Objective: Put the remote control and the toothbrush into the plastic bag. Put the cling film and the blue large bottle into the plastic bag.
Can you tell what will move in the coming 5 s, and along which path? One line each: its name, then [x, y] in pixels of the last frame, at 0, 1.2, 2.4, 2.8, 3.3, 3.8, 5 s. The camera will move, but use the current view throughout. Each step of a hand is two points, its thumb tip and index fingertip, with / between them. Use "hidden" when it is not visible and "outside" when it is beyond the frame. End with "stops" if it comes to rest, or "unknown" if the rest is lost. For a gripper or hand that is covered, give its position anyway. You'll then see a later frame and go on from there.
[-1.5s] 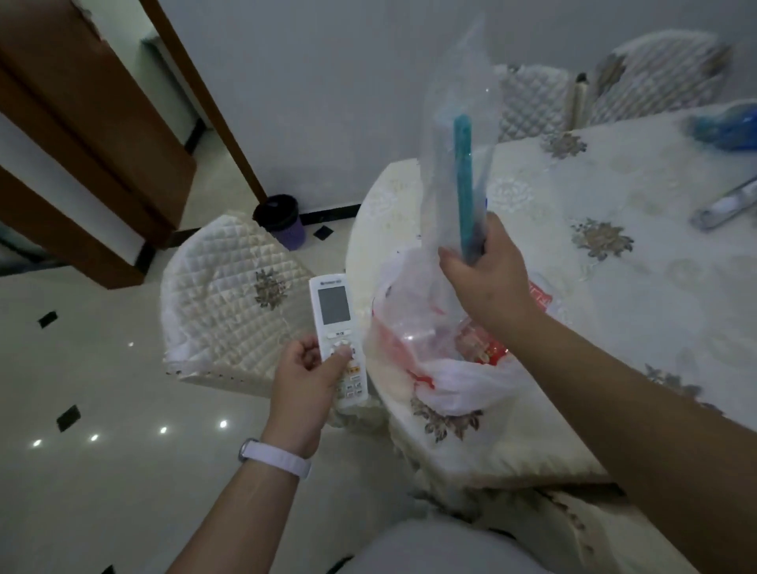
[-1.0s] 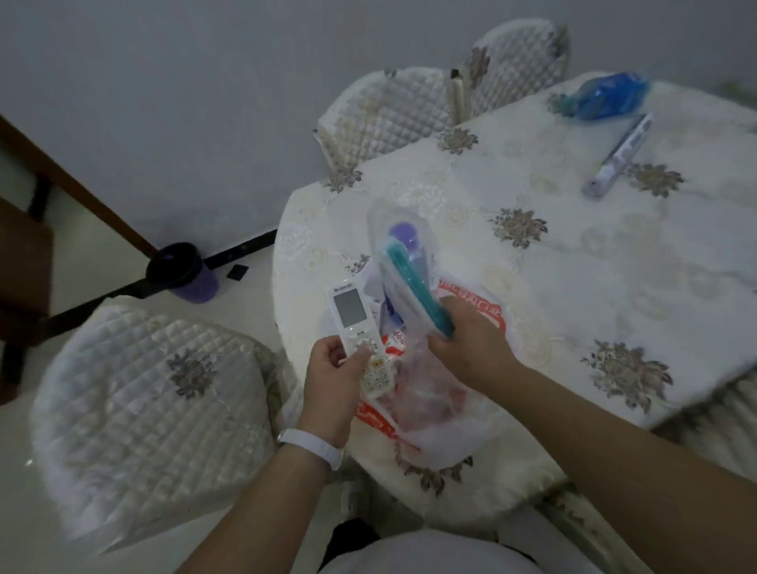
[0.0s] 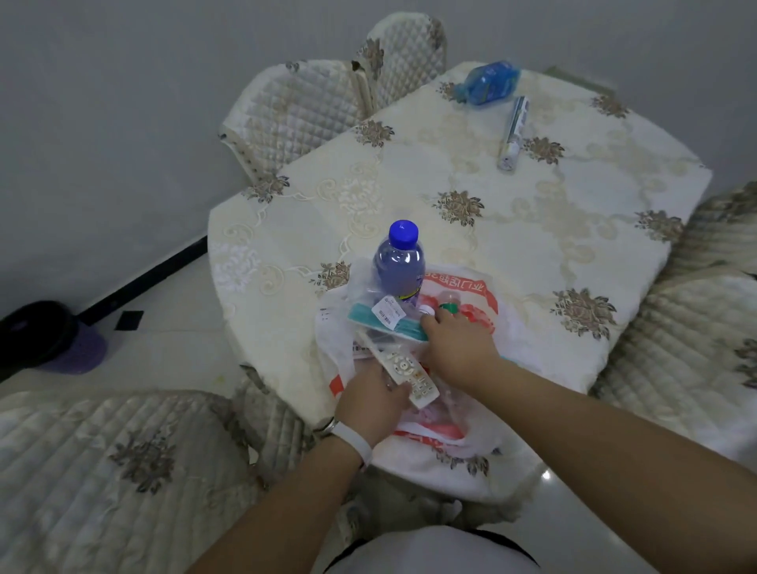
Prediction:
teal toothbrush in clear packaging: [393, 323] [421, 335] hidden hidden hidden hidden hidden
left hand: [407, 382]/[400, 371] [525, 407]/[530, 371] outside outside outside outside outside
right hand: [431, 347]/[427, 323] [580, 425]/[593, 398] outside outside outside outside outside

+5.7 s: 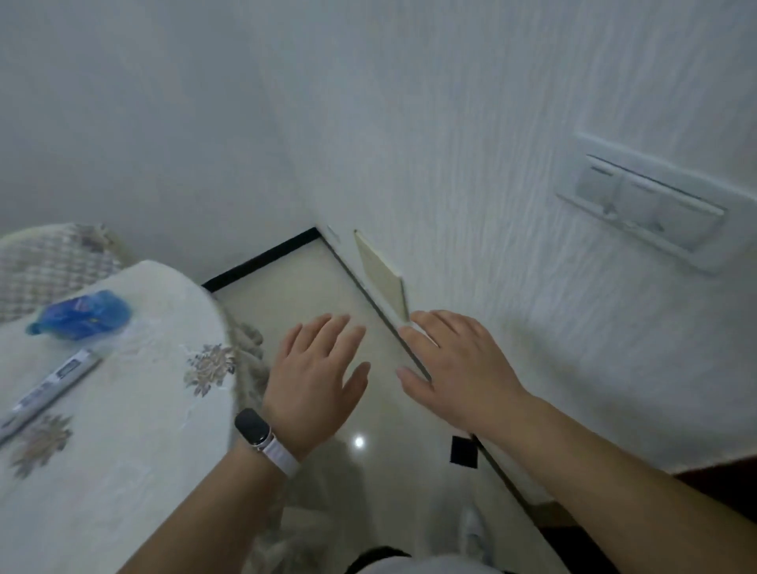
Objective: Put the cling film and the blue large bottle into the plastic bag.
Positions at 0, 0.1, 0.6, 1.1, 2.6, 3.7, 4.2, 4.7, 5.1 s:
roll of cling film: [45, 394] [45, 394] [45, 394] [45, 394] [22, 403] [27, 383] [116, 399] [308, 539] outside
large blue bottle with teal cap: [83, 316] [83, 316] [83, 316] [83, 316] [73, 317] [34, 356] [69, 367] [187, 501] outside
left hand: [362, 365]/[354, 331] [343, 345]/[332, 315] [244, 308]/[233, 295] [154, 268]/[143, 262] [19, 369]/[30, 401] [41, 347]/[17, 352] [119, 358]/[99, 368] [290, 469]/[291, 504] outside
right hand: [404, 367]/[411, 332] [385, 341]/[390, 311] [285, 285]/[287, 268] [186, 228]/[189, 220] [56, 316]/[43, 304] [42, 331]/outside [85, 336]/[16, 354] [217, 443]/[125, 512] outside

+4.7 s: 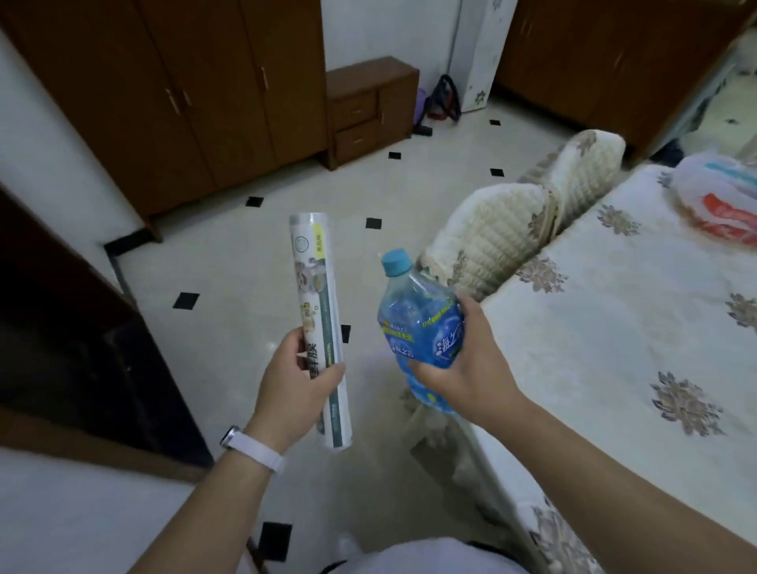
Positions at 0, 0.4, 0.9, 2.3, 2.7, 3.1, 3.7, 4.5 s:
roll of cling film: [321, 330] [233, 256] [237, 122] [384, 34] [473, 26] [531, 36] [612, 32] outside
large blue bottle with teal cap: [423, 333] [335, 267] [307, 148] [420, 69] [506, 57] [550, 53] [616, 26] outside
left hand: [340, 365]/[325, 335] [260, 290]/[245, 265] [253, 158]/[245, 132] [381, 62]/[385, 45] [468, 50]/[473, 37] [521, 63]/[531, 50] [597, 60]/[609, 47] [741, 87]/outside
right hand: [408, 364]/[443, 298] [310, 280]/[337, 225] [289, 146]/[309, 103] [406, 63]/[430, 43] [491, 53]/[524, 39] [536, 61]/[570, 55] [601, 56]/[633, 41] [744, 98]/outside

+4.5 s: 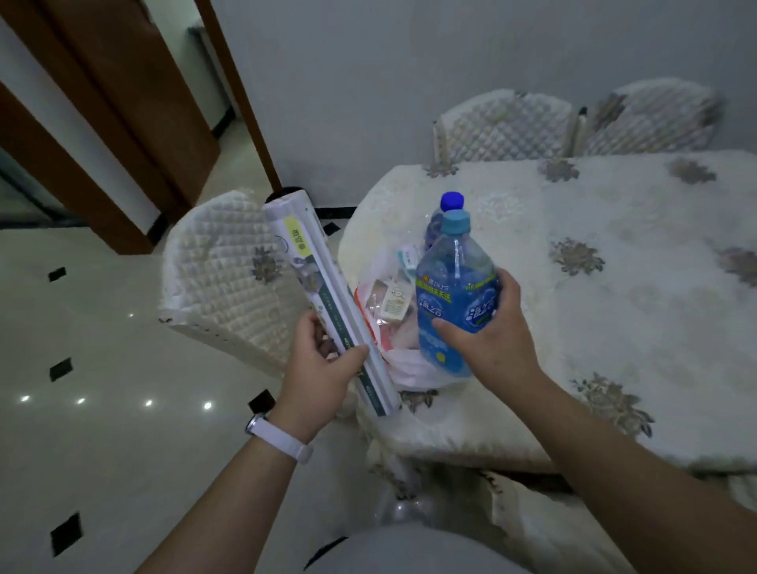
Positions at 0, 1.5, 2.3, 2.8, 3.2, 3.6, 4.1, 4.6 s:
roll of cling film: [335, 303] [406, 262] [404, 267] [404, 267] [404, 267] [404, 267] [404, 267] [393, 262]
large blue bottle with teal cap: [455, 299] [450, 268] [467, 283] [471, 268] [473, 266] [476, 280] [487, 288] [482, 293]
white plastic bag with red print: [408, 325] [408, 325] [408, 325] [415, 333] [421, 326] [425, 301] [428, 297] [422, 292]
left hand: [364, 345]/[345, 317] [423, 287]/[420, 289] [462, 268]/[469, 247] [472, 248]/[480, 232] [473, 245]/[486, 232] [479, 268]/[487, 254] [440, 280]/[450, 270] [411, 314]/[433, 309]
right hand: [435, 326]/[479, 271] [440, 294]/[478, 264] [465, 315]/[496, 287] [472, 326]/[500, 358] [522, 348]/[518, 360] [523, 286]/[512, 288] [509, 292]/[522, 273] [462, 335]/[471, 335]

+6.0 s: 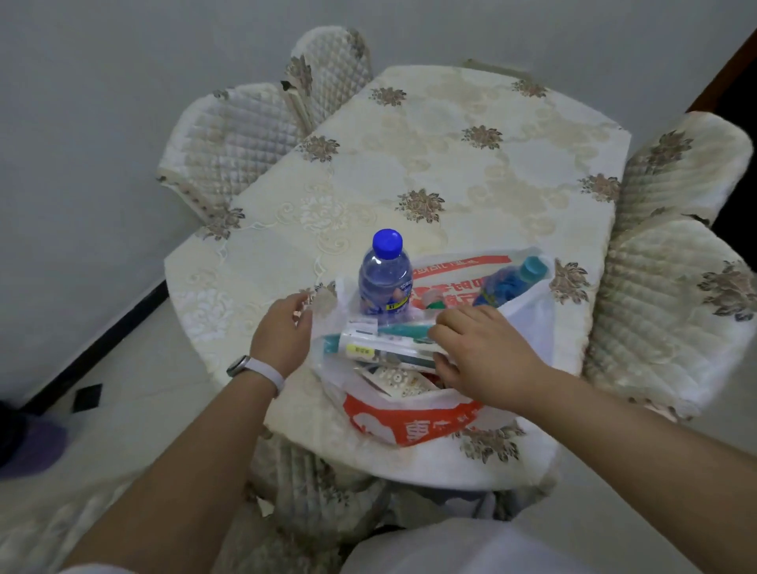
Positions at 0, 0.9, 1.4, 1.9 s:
roll of cling film: [423, 356] [388, 344] [384, 355] [386, 363]
left hand: [308, 311]/[306, 299] [315, 299]/[311, 313] [245, 330]/[249, 352] [309, 287]/[312, 312]
right hand: [439, 356]/[441, 346] [383, 360]/[382, 337] [368, 373]/[361, 350] [371, 365]/[363, 344]

